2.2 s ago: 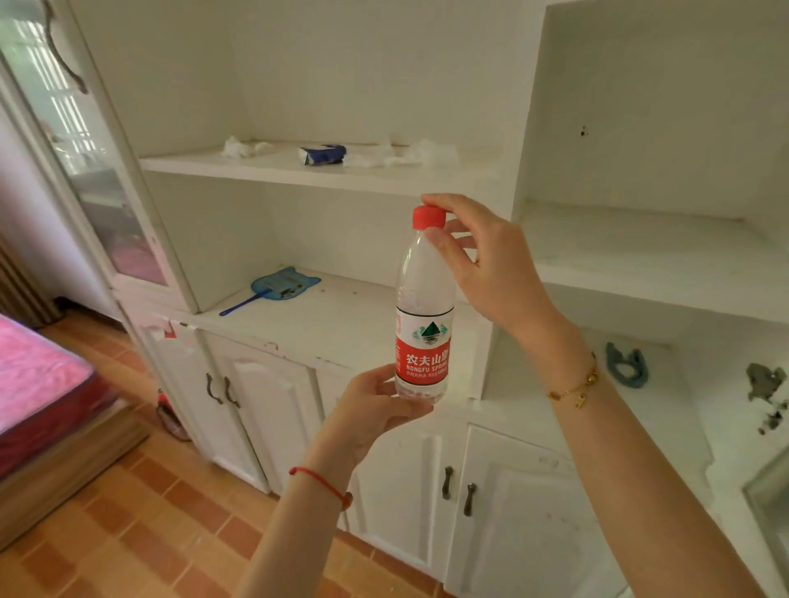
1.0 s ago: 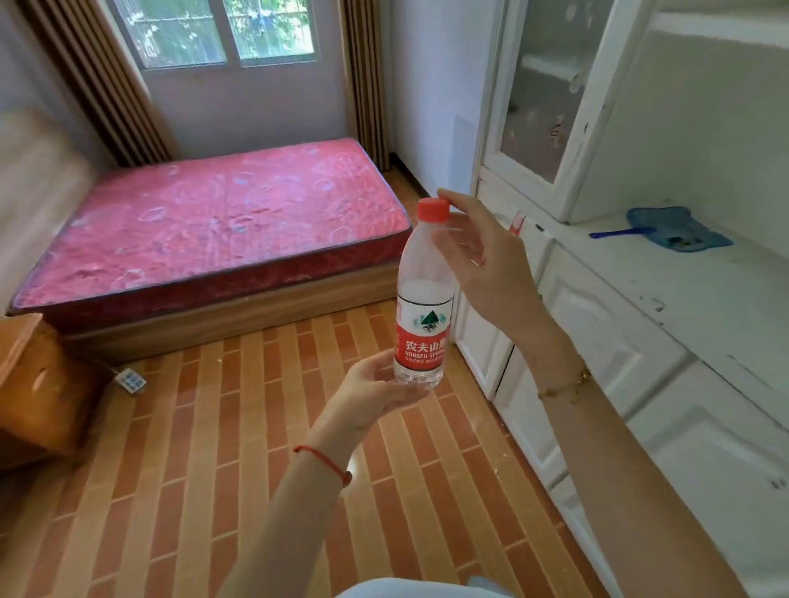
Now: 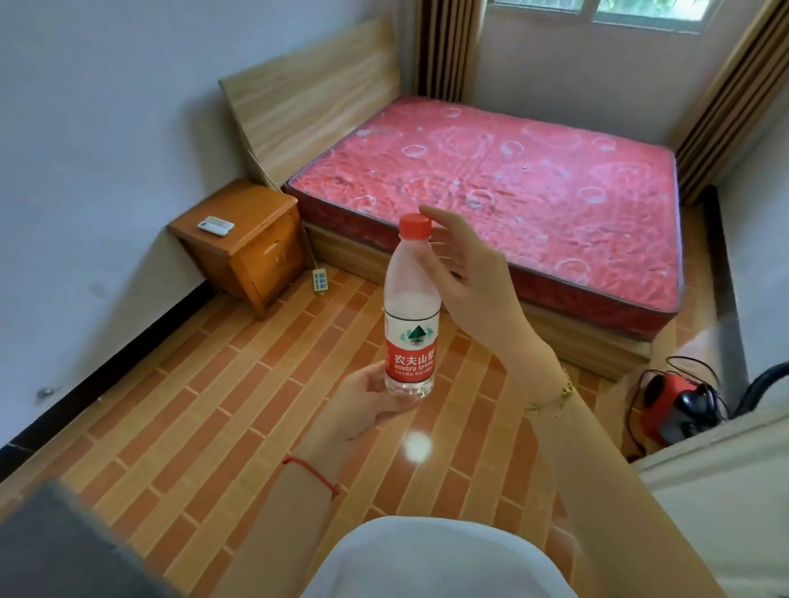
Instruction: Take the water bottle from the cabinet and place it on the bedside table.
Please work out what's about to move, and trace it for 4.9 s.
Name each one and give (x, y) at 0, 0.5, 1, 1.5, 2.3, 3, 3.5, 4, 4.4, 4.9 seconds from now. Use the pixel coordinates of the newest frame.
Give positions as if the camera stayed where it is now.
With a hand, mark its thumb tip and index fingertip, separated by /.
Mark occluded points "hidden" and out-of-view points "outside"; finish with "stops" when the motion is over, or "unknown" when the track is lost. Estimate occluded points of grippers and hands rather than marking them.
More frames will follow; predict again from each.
clear water bottle with red cap and label: (412, 311) (341, 230) (262, 147) (223, 129) (199, 102) (179, 81) (178, 81) (196, 90) (196, 123) (206, 168)
left hand: (416, 409)/(418, 370) (363, 315)/(354, 289) (288, 216)/(281, 204) (250, 190)/(244, 182) (225, 145)/(220, 148) (203, 118)/(197, 122) (198, 118)/(193, 121) (219, 123)/(209, 130) (219, 153)/(217, 160) (224, 191)/(220, 189)
right hand: (422, 245)/(425, 208) (335, 177)/(331, 154) (254, 102)/(251, 85) (214, 89)/(211, 73) (188, 69)/(183, 56) (167, 51)/(163, 41) (168, 52)/(164, 43) (184, 62)/(180, 56) (185, 98)/(181, 94) (199, 153)/(193, 148)

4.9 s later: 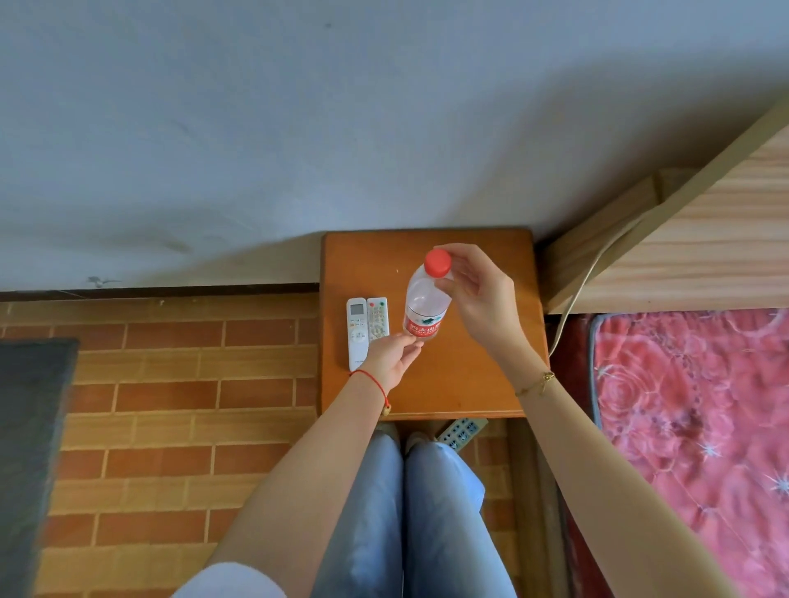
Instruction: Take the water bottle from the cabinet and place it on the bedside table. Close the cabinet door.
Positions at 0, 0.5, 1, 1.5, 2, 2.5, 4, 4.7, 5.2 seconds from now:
clear water bottle with red cap and label: (428, 297) (418, 309) (418, 326) (423, 342) (423, 342) (423, 342) hidden hidden hidden
left hand: (419, 344)/(418, 338) (412, 348)/(415, 348) (406, 366)/(396, 350) (360, 394)/(350, 356) (276, 471)/(261, 392) (193, 578)/(174, 474) unknown
right hand: (438, 280)/(439, 251) (430, 301)/(426, 276) (428, 324)/(428, 294) (470, 363)/(482, 305) (538, 438)/(560, 341) (539, 485)/(557, 369) unknown

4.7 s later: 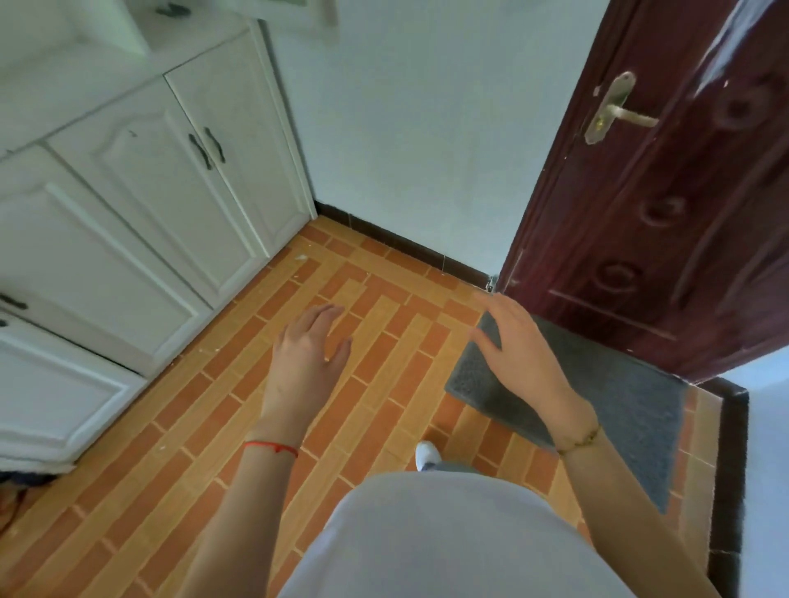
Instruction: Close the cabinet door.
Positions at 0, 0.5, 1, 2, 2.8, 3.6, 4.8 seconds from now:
white-framed glass cabinet door: (293, 12) (293, 12) (293, 12) (293, 12) (293, 12) (293, 12) outside
left hand: (346, 340)/(339, 310) (324, 227)/(310, 207) (287, 155)/(276, 142) (243, 45)/(233, 33) outside outside outside
right hand: (471, 327)/(475, 296) (414, 193)/(412, 172) (357, 131)/(355, 119) (289, 30)/(286, 21) outside outside outside

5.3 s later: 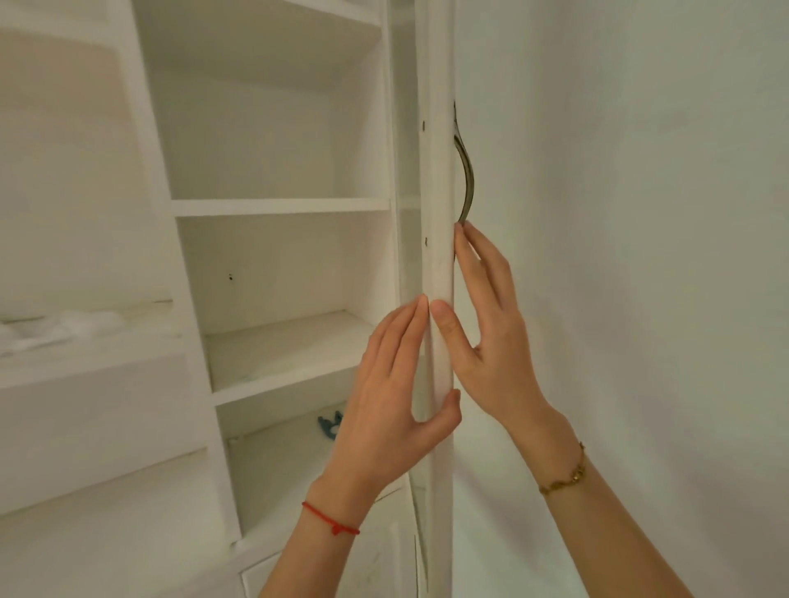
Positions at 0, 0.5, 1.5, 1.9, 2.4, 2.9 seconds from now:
white-framed glass cabinet door: (422, 253) (375, 262) (303, 256) (301, 256) (305, 256) (295, 258)
left hand: (456, 385)/(423, 303) (348, 387)/(320, 317) (205, 346)/(171, 301) (202, 341)/(170, 299) (199, 336)/(169, 294) (192, 344)/(159, 299)
right hand: (441, 293)/(464, 233) (329, 314)/(348, 245) (187, 305)/(197, 246) (187, 301)/(194, 244) (185, 297)/(191, 242) (180, 299)/(191, 245)

